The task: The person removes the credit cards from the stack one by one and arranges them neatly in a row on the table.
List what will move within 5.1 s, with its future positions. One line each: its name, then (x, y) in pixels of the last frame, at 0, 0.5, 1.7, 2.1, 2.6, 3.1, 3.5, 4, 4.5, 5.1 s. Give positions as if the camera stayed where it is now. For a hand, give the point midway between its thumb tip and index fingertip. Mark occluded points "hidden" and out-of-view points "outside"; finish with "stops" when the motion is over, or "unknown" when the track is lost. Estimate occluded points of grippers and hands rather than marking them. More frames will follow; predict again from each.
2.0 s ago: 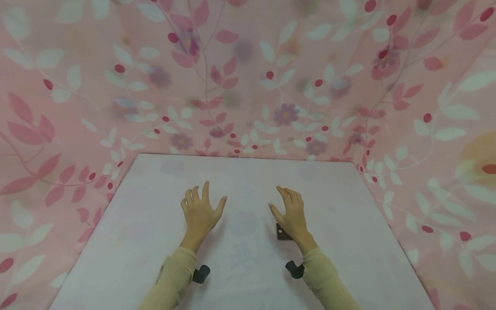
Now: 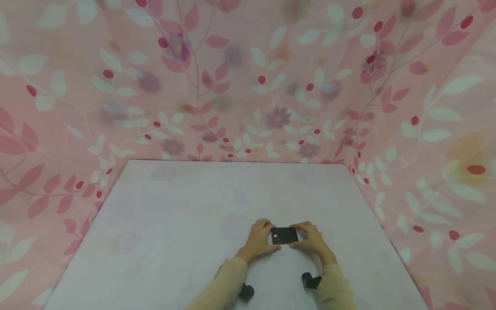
black credit card: (284, 235) (285, 235) (282, 235) (273, 234) (256, 232) (239, 231) (224, 231) (204, 227) (185, 225) (167, 222)
left hand: (277, 237) (277, 236) (272, 238) (262, 236) (245, 234) (228, 233) (212, 232) (192, 229) (172, 227) (155, 225)
right hand: (290, 238) (291, 238) (286, 238) (277, 237) (259, 235) (243, 234) (227, 233) (207, 230) (187, 228) (170, 224)

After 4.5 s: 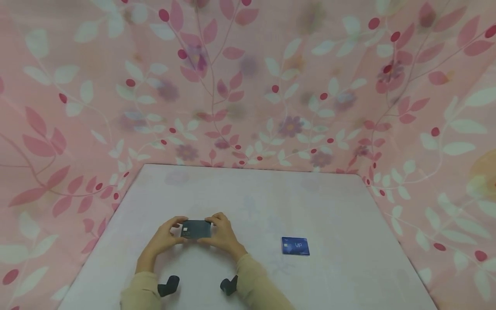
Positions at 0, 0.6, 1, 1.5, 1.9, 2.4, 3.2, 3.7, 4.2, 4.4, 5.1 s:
black credit card: (196, 229) (179, 226) (179, 223) stops
left hand: (184, 231) (168, 228) (167, 225) (167, 226) (169, 224) (168, 223) (167, 223) (167, 223) (166, 224) (170, 228) (190, 242)
right hand: (198, 232) (182, 227) (181, 224) (184, 223) (186, 222) (187, 222) (189, 221) (190, 221) (193, 221) (195, 222) (206, 238)

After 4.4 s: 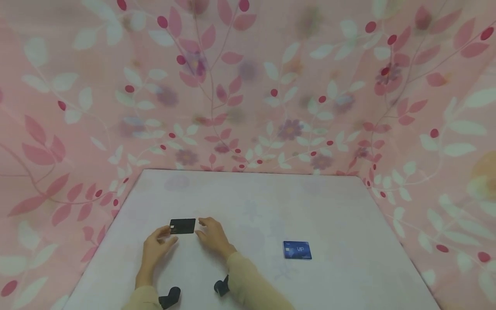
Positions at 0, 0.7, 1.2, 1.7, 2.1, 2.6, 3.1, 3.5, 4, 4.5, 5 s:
left hand: (170, 233) (191, 247) (211, 248) (231, 250) (247, 251) (264, 250) (276, 252) (285, 251) (290, 252) stops
right hand: (195, 227) (207, 242) (227, 249) (250, 250) (262, 252) (279, 251) (290, 253) (299, 254) (305, 253) (310, 250) (305, 252)

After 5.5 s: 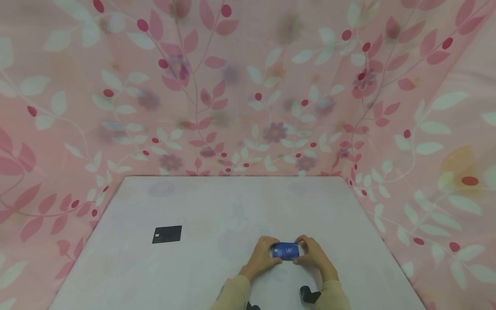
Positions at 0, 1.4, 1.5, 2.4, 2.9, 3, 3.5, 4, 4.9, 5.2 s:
blue credit card: (285, 251) (283, 251) (281, 252) (261, 252) (243, 253) (240, 253) (223, 250) (207, 246) (197, 233) (197, 230)
left hand: (279, 253) (274, 252) (271, 253) (249, 254) (231, 255) (228, 255) (211, 252) (196, 249) (185, 235) (185, 233)
right hand: (294, 254) (288, 255) (286, 255) (268, 258) (251, 257) (247, 257) (230, 253) (215, 249) (203, 234) (203, 232)

